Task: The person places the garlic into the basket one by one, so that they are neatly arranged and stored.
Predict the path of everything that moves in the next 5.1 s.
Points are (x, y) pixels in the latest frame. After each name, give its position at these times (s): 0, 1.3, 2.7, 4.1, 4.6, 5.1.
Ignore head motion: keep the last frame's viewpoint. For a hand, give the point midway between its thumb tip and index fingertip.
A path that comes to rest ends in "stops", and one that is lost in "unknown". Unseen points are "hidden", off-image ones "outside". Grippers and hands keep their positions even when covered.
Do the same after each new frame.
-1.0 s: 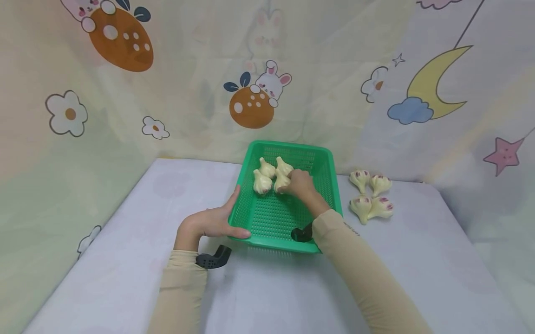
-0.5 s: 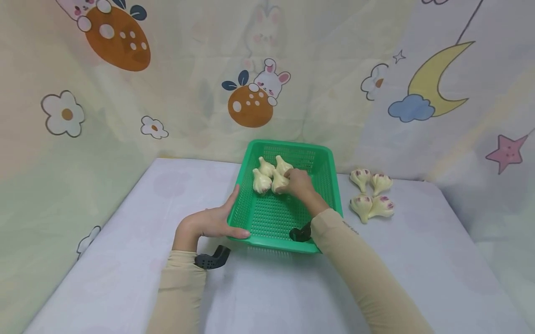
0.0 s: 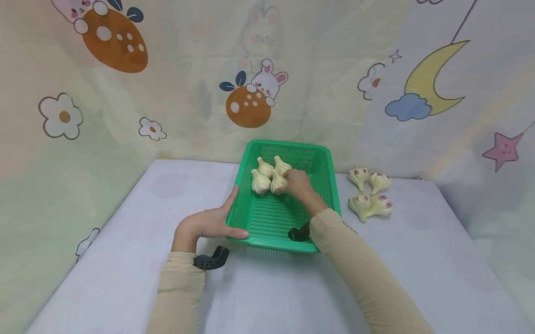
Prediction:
right hand: (280, 185) (320, 171) (389, 207) (392, 208) stops

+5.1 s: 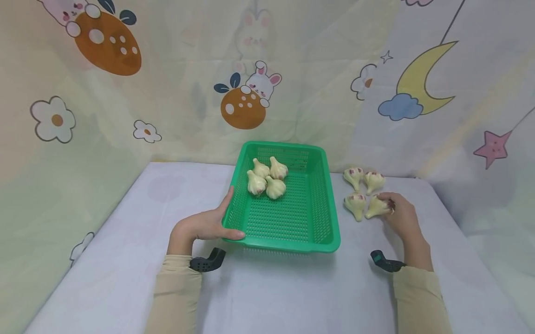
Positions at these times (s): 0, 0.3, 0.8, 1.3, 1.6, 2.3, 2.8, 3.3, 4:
garlic bulb: (378, 206) (380, 206) (384, 201) (387, 195) (386, 194) (378, 190) (374, 185) (363, 183) (341, 185)
right hand: (388, 208) (389, 208) (389, 201) (391, 196) (389, 195) (383, 192) (380, 186) (370, 183) (349, 187)

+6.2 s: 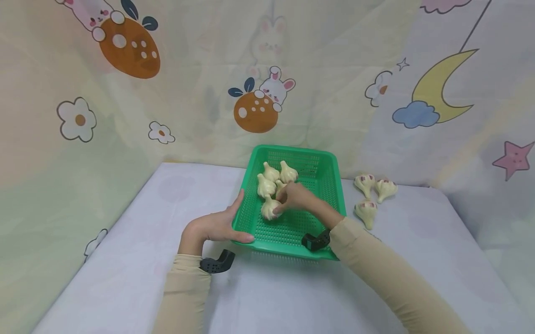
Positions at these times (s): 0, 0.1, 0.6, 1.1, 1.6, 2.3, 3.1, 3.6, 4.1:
right hand: (282, 212) (281, 214) (275, 213) (273, 212) (272, 209) (274, 209) (276, 204) (304, 177) (387, 173)

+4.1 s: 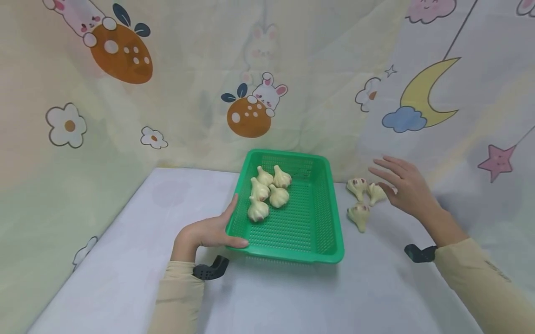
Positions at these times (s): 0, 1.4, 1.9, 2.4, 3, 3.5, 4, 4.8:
garlic bulb: (376, 193) (376, 193) (378, 193) (383, 192) (395, 198) (397, 202) (396, 203) (400, 199)
right hand: (377, 176) (384, 194) (382, 193) (389, 193) (401, 198) (405, 203) (404, 205) (409, 200)

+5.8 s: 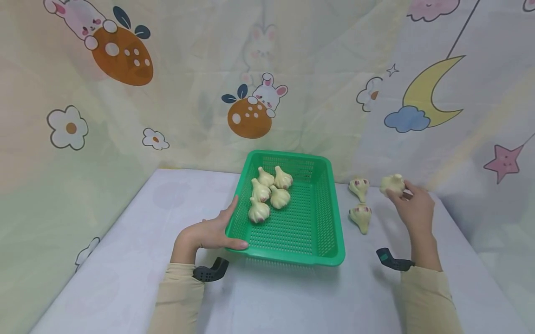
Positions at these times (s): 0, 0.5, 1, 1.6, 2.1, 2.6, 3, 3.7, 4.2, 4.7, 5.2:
garlic bulb: (393, 186) (377, 180) (361, 180) (323, 182) (296, 184) (286, 202) (284, 214) (283, 216) (281, 214) stops
right hand: (403, 186) (387, 180) (371, 179) (329, 181) (300, 183) (291, 202) (290, 212) stops

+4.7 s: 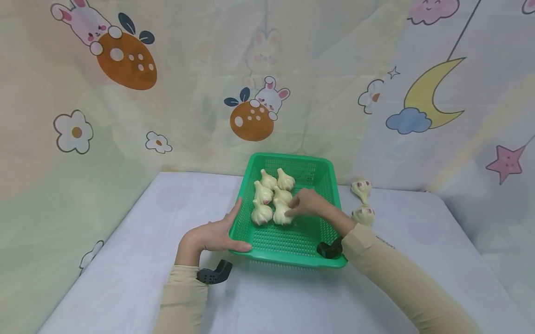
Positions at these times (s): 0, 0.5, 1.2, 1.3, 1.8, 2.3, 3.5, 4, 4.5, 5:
garlic bulb: (283, 214) (282, 214) (286, 226) (286, 226) (285, 225) (283, 216) stops
right hand: (289, 214) (289, 214) (290, 211) (291, 213) (290, 225) (295, 220) (300, 195) (352, 188) (366, 202) (363, 217)

